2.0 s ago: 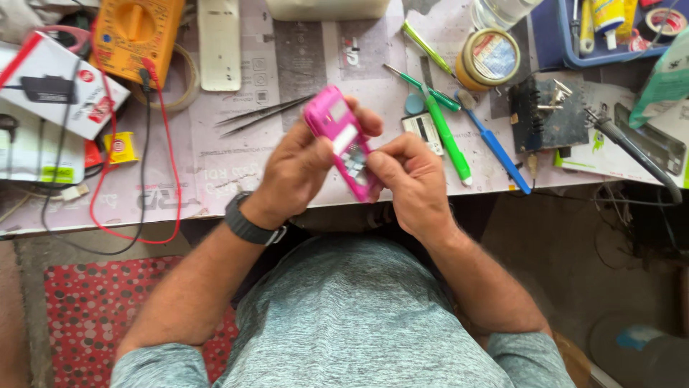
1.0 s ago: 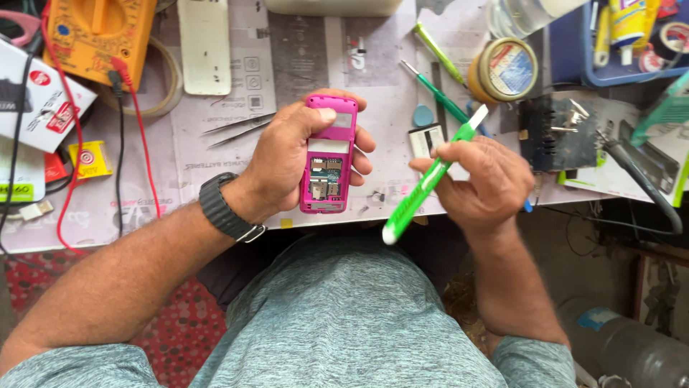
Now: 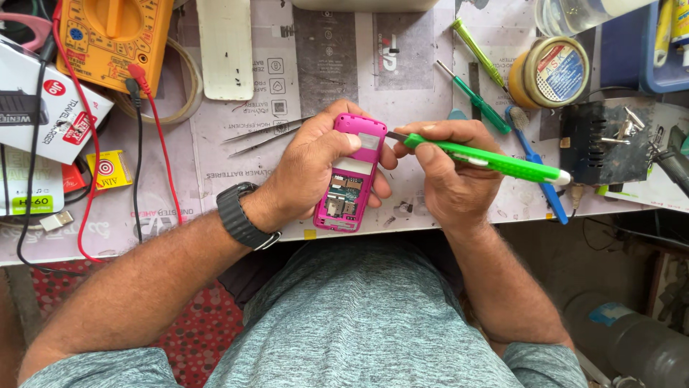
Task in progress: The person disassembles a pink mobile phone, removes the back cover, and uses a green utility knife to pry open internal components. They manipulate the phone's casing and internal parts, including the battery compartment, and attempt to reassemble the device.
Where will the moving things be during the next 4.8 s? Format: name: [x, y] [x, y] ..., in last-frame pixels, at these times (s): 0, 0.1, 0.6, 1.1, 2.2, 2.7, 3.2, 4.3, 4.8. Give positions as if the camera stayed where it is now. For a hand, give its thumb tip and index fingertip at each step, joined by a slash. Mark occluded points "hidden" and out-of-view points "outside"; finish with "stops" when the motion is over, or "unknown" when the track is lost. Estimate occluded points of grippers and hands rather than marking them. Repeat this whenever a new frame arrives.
green utility knife: [481, 160] [477, 160] [478, 162] [475, 146] [457, 199] [482, 175] [479, 153] [490, 147] [436, 145]
left hand: [350, 137]/[373, 132] [349, 138]/[374, 133] [352, 136]/[375, 131] [354, 138]/[372, 136] [355, 140]/[373, 140] [352, 137]/[370, 135] [349, 134]/[369, 132] [359, 119]/[365, 127] [356, 114]/[370, 124]
right hand: [423, 148]/[431, 134] [419, 147]/[429, 134] [417, 148]/[428, 137] [419, 142]/[425, 133] [391, 179]/[406, 169] [429, 163]/[439, 143] [429, 146]/[435, 134] [432, 184]/[443, 138] [363, 155]/[375, 134]

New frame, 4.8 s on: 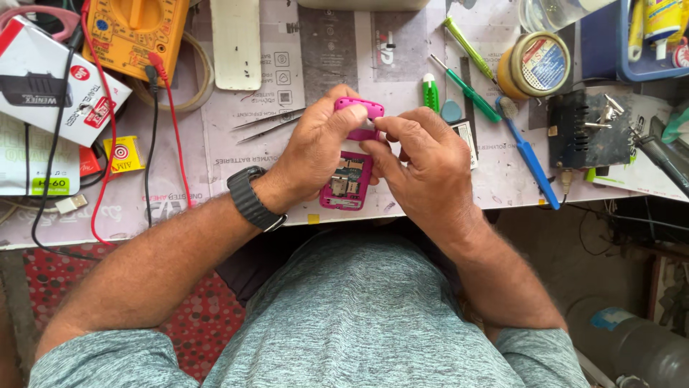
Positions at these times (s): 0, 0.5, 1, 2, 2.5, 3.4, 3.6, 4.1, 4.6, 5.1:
green utility knife: [431, 99] [431, 99] [431, 99] [426, 124] [533, 126] [404, 123] stops
left hand: [360, 103]/[372, 114] [357, 98]/[370, 122] [345, 89]/[367, 112] [370, 127]/[377, 118] [352, 111]/[377, 114] [354, 110]/[381, 116] [353, 104]/[375, 113] [354, 107]/[371, 115] stops
right hand: [366, 141]/[378, 121] [348, 166]/[351, 163] [554, 45]/[568, 57] [423, 151]/[436, 103] [474, 123]/[489, 113] [382, 146]/[387, 105] [386, 114]/[381, 104] [382, 123]/[379, 106] [390, 120]/[381, 105] [387, 119]/[384, 105]

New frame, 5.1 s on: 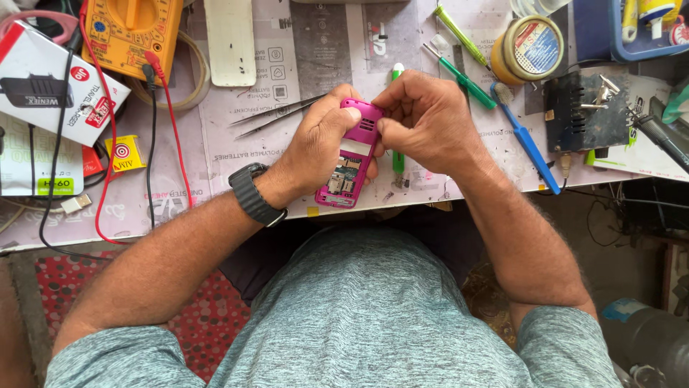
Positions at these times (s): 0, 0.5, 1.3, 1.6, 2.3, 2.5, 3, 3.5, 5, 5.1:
pink mobile phone: [351, 154] [350, 154] [351, 156] [353, 156] [377, 156] [378, 188] [370, 204] [369, 206] [366, 216] [367, 215]
left hand: [351, 112]/[365, 118] [352, 110]/[367, 119] [352, 115]/[365, 124] [354, 117]/[364, 125] [374, 131]/[372, 94] [366, 185]/[373, 140] [348, 223]/[355, 167] [345, 225]/[360, 168] [340, 236]/[356, 174] [341, 235]/[355, 179]
right hand: [382, 121]/[379, 107] [382, 124]/[376, 110] [373, 114]/[369, 113] [377, 116]/[369, 114] [378, 159]/[367, 136] [384, 186]/[363, 168] [375, 211]/[352, 190] [373, 213]/[350, 191] [368, 221]/[349, 208] [370, 219]/[348, 205]

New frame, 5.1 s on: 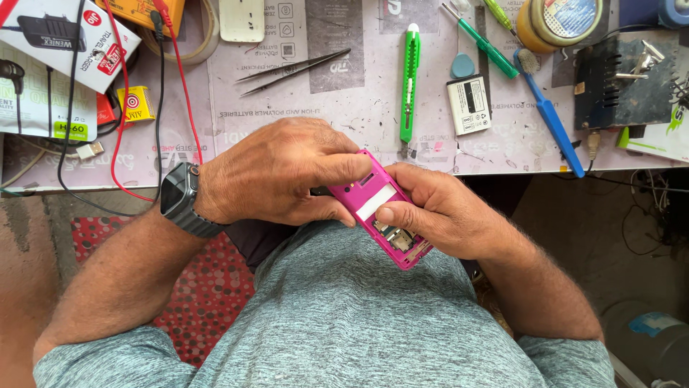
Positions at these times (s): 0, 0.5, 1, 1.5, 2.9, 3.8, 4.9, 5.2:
pink mobile phone: [380, 209] [394, 217] [389, 217] [409, 183] [427, 146] [414, 118] [413, 114] [410, 110]
left hand: [350, 231]/[368, 173] [343, 245]/[346, 187] [345, 240]/[370, 175] [358, 210]/[376, 157] [385, 158]/[392, 115] [386, 141]/[387, 77] [381, 130]/[384, 76] [374, 122]/[386, 100]
right hand: [384, 213]/[363, 192] [398, 222]/[372, 208] [394, 220]/[373, 213] [403, 190]/[379, 158] [421, 150]/[404, 128] [403, 124]/[397, 93] [402, 116]/[402, 90] [402, 114]/[402, 88]

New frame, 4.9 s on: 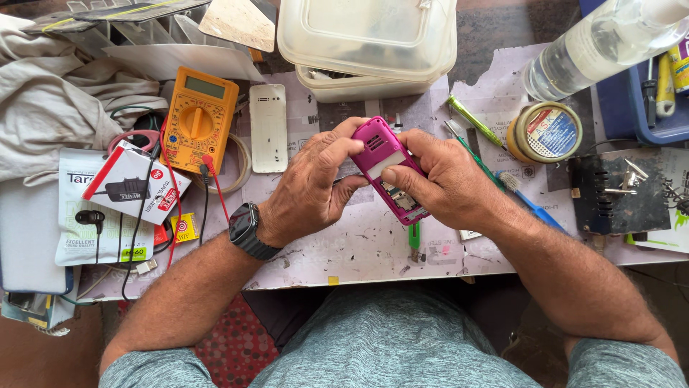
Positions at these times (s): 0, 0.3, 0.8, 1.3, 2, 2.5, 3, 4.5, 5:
left hand: [372, 184]/[363, 144] [368, 180]/[369, 161] [368, 180]/[373, 153] [370, 179]/[373, 148] [370, 179]/[373, 151] [370, 178]/[375, 146] [369, 178]/[376, 150] [369, 199]/[378, 155] [369, 203]/[381, 155]
right hand: [385, 173]/[387, 158] [384, 172]/[386, 157] [384, 172]/[386, 154] [384, 171]/[386, 152] [385, 169]/[385, 150] [383, 170]/[387, 150] [385, 171]/[385, 149] [381, 184]/[380, 169] [382, 186]/[379, 170]

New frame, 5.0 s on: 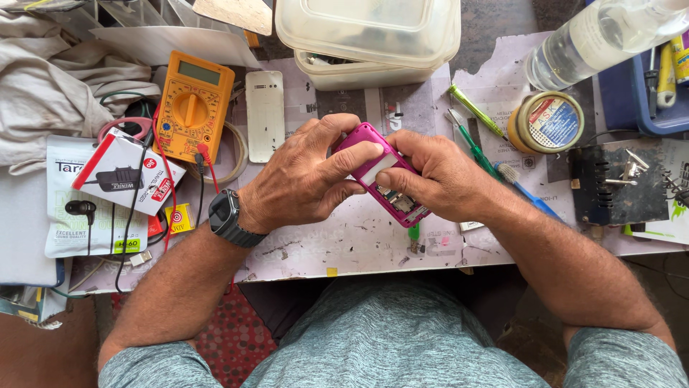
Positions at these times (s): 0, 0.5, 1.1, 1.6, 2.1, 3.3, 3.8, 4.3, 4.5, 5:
left hand: [366, 196]/[378, 147] [364, 190]/[376, 147] [362, 192]/[375, 147] [366, 191]/[371, 154] [363, 191]/[370, 158] [366, 186]/[364, 162] [365, 185]/[370, 156] [367, 183]/[374, 152] [364, 185]/[369, 151] [363, 179]/[362, 166]

